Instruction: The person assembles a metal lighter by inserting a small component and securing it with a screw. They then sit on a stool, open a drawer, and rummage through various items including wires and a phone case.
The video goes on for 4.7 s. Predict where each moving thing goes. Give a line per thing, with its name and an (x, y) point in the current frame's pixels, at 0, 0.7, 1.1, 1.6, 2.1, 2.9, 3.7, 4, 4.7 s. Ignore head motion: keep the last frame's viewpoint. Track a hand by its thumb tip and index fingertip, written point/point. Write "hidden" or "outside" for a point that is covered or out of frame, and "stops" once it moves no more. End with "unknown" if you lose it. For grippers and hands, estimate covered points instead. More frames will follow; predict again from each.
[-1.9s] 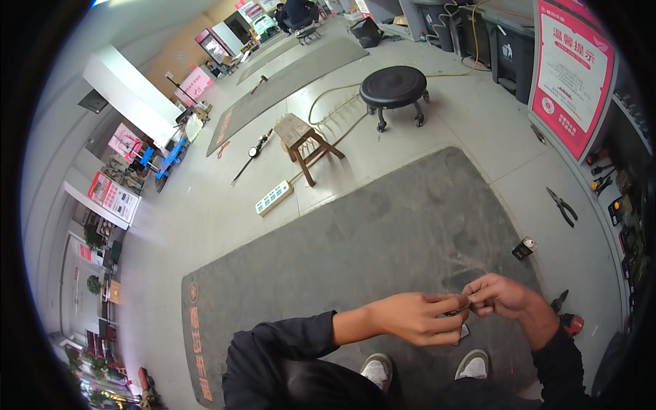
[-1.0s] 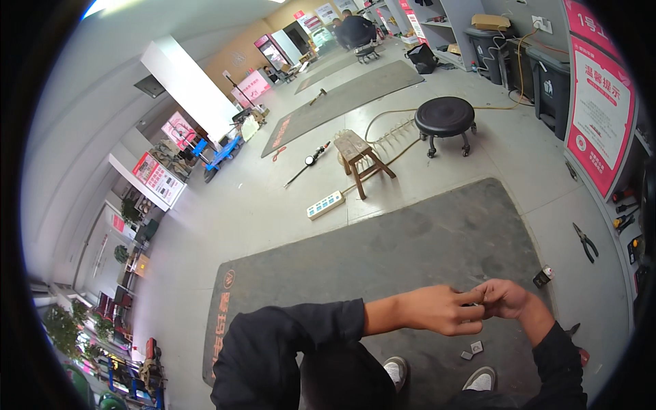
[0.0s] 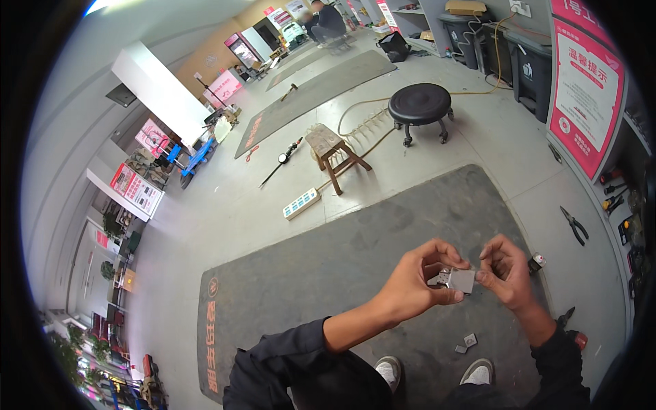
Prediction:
silver lighter insert: (456, 280) (445, 267) (455, 291) (465, 283) (456, 273) (456, 278) (455, 268) (455, 265) (458, 277)
small brass screw: hidden (465, 262) (468, 263) (472, 265) (475, 267) hidden hidden (470, 259) (475, 273)
left hand: (460, 298)/(458, 263) (450, 294)/(440, 232) (450, 312)/(457, 254) (455, 307)/(455, 269) (462, 297)/(440, 231) (456, 294)/(455, 246) (458, 284)/(499, 273) (461, 286)/(442, 222) (460, 292)/(452, 223)
right hand: (477, 271)/(485, 257) (480, 276)/(487, 286) (465, 303)/(477, 259) (491, 267)/(454, 263) (487, 276)/(494, 261) (478, 272)/(476, 275) (481, 266)/(476, 284) (485, 266)/(482, 265) (481, 279)/(482, 271)

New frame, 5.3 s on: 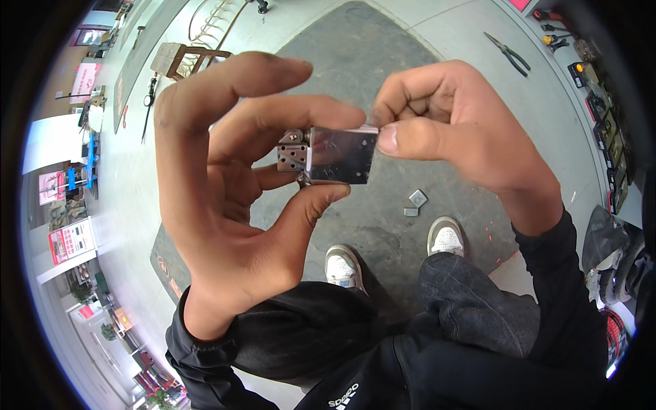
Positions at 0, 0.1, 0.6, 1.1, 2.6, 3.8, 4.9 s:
silver lighter insert: (329, 156) (336, 159) (342, 159) (330, 143) (369, 142) (314, 130) (310, 135)
hinged metal lighter case: (416, 202) (416, 202) (416, 202) (416, 202) (416, 202) (357, 138) (357, 145)
left hand: (347, 178)/(261, 45) (348, 179)/(278, 48) (347, 178)/(298, 63) (352, 176)/(272, 59) (293, 186)/(399, 155) (311, 149)/(285, 80) (324, 147)/(288, 79)
right hand: (376, 143)/(375, 136) (381, 143)/(375, 144) (379, 137)/(378, 168) (382, 115)/(381, 149) (371, 130)/(369, 164) (361, 155)/(365, 109) (356, 146)/(362, 119)

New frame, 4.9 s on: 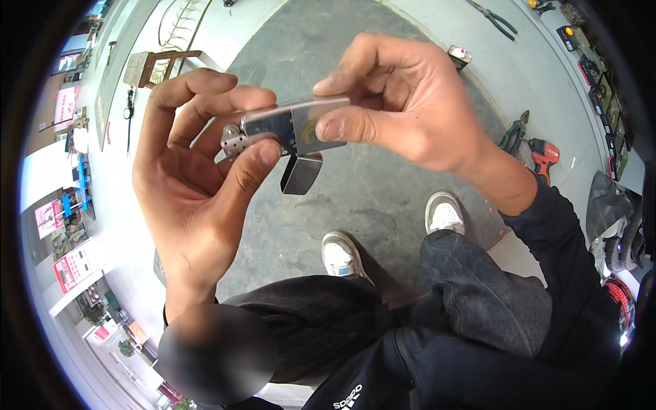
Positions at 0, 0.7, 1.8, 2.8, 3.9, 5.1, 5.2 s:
silver lighter insert: (260, 130) (268, 165) (296, 166) (293, 170) hidden hidden hidden
hinged metal lighter case: (313, 133) (319, 167) (333, 171) (327, 167) (307, 193) (414, 124) (412, 135)
left hand: (277, 141)/(228, 70) (271, 179)/(256, 157) (311, 178)/(296, 167) (296, 188)/(274, 182) (268, 125)/(278, 83) (197, 109)/(244, 103) (205, 107)/(251, 102)
right hand: (315, 133)/(322, 100) (319, 182)/(319, 150) (333, 181)/(342, 156) (333, 178)/(342, 147) (311, 207)/(320, 179) (418, 106)/(407, 124) (405, 119)/(407, 139)

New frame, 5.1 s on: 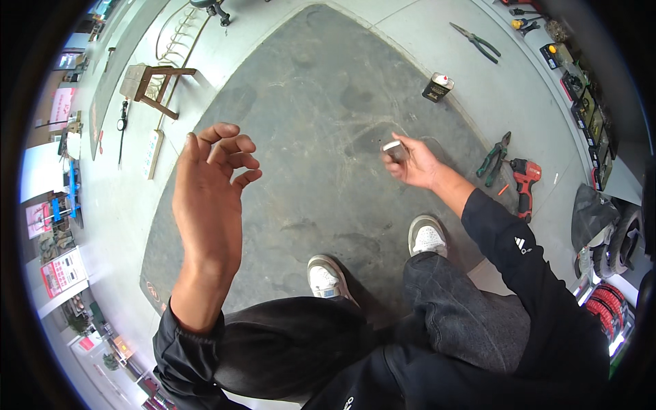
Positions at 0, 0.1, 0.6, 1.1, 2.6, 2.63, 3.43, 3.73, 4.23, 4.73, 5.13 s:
hinged metal lighter case: (395, 151) (393, 161) (380, 165) hidden hidden hidden hidden hidden hidden (288, 144) (270, 192)
round black rolling stool: (208, 4) (208, 4) (208, 4) (208, 4) (213, 43) (208, 54) (375, 227) hidden hidden hidden hidden
left hand: (192, 137)/(234, 134) (199, 136)/(240, 134) (259, 107)/(265, 111) (287, 185)/(286, 183) (240, 101)/(213, 96) (243, 107)/(213, 100) (347, 258)/(339, 214) (349, 215)/(340, 208) (331, 196)/(334, 188) (294, 91)/(291, 97) (196, 170)/(238, 136)
right hand: (398, 133)/(387, 151) (386, 146)/(387, 166) (367, 167)/(371, 176) (347, 66)/(346, 65) (280, 21)/(280, 18) (288, 26)/(288, 23) (430, 270)/(436, 272) (354, 237)/(364, 240) (325, 204)/(334, 198) (277, 150)/(273, 158) (331, 101)/(237, 128)

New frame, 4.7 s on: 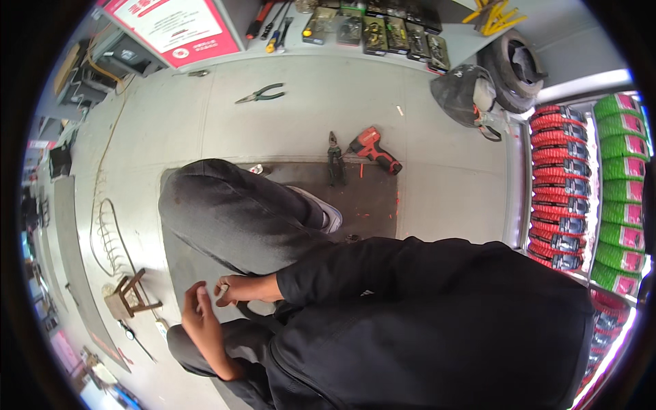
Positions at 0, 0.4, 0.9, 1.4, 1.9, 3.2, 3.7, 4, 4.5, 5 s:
hinged metal lighter case: (219, 291) (225, 319) (206, 343) (185, 348) (168, 305) (82, 207) (79, 158) (81, 137) (84, 110) (127, 60)
black lighter fluid can: (255, 169) (255, 169) (255, 169) (255, 169) hidden (273, 128) (235, 124) (187, 88) (183, 74) hidden
left hand: (200, 288)/(202, 283) (201, 330)/(202, 307) (194, 342)/(189, 327) (174, 337)/(173, 324) (164, 293)/(159, 282) (78, 187)/(85, 192) unknown
right hand: (218, 298)/(220, 300) (210, 286)/(199, 311) (159, 316)/(145, 302) (193, 184)/(193, 179) (224, 303)/(216, 298) (266, 129)/(291, 118) (222, 124)/(251, 108) (175, 83)/(197, 59) (162, 75)/(180, 50) unknown

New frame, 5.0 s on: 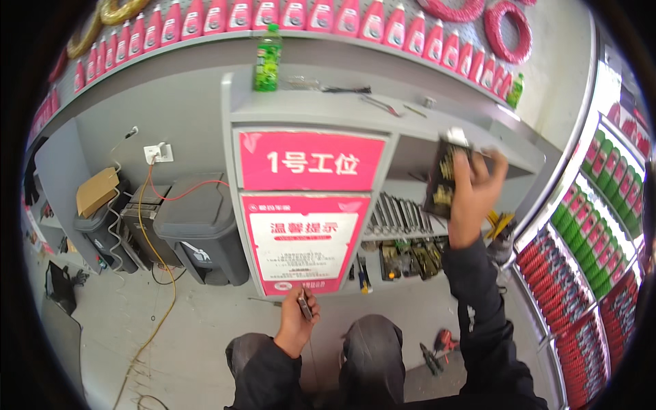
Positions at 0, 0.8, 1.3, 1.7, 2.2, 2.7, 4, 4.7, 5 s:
hinged metal lighter case: (304, 305) (307, 278) (314, 277) (345, 261) (345, 259) (396, 229) hidden (458, 147) (302, 153)
black lighter fluid can: (447, 176) (314, 72) stops
grey drawer with pink front: (312, 162) (312, 162) (312, 162) (312, 162) (309, 158) (311, 182) (355, 311) (305, 308) (297, 303)
left hand: (298, 286)/(304, 296) (301, 258)/(309, 269) (301, 242)/(326, 268) (319, 187)/(304, 169) (312, 140)/(294, 129) (324, 153)/(291, 148) (249, 285)/(239, 277) (179, 281)/(207, 294) (197, 289)/(210, 300)
right hand: (451, 157)/(477, 150) (319, 65)/(346, 38) (315, 292)/(317, 274) (343, 260)/(347, 262) (344, 259)/(350, 259) (391, 231)/(392, 232) (404, 251)/(390, 252) (456, 149)/(446, 140) (305, 161)/(306, 148)

